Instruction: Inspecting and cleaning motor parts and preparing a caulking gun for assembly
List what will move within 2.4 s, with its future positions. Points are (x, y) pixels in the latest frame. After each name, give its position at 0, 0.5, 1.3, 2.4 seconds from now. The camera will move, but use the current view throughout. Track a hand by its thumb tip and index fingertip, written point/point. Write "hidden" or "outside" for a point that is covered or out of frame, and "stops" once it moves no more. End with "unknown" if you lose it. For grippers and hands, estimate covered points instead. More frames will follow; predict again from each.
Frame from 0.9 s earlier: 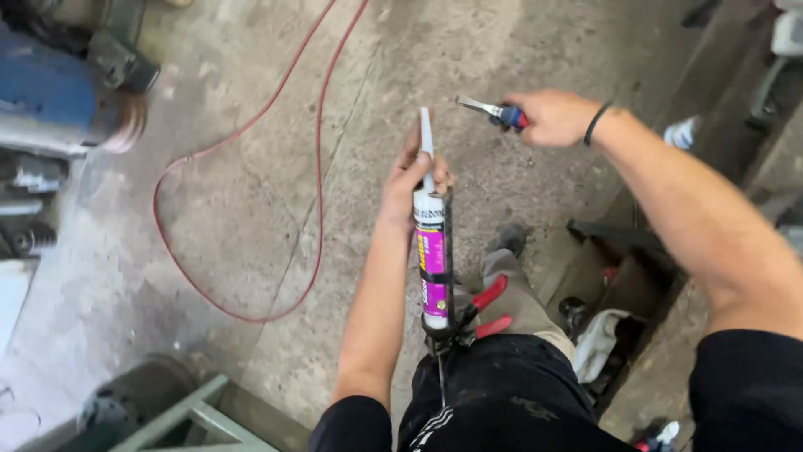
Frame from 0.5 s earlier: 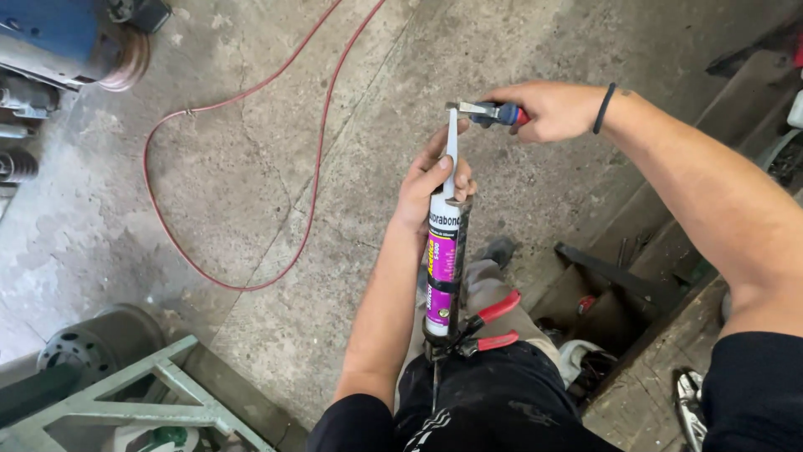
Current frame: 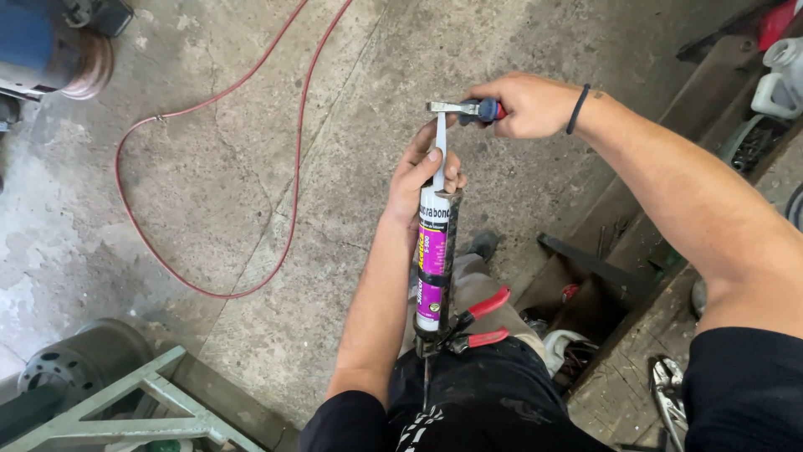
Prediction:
caulking gun with purple and white sealant tube: (434, 261) (435, 261) (373, 207) (500, 161)
cutting pliers with red and blue handles: (474, 109) (473, 103) (637, 334) outside
left hand: (441, 153)/(452, 117) (439, 154)/(447, 113) (346, 127)/(329, 122) (539, 122)/(527, 137)
right hand: (500, 130)/(479, 119) (497, 124)/(463, 114) (641, 355)/(652, 337) (470, 217)/(510, 185)

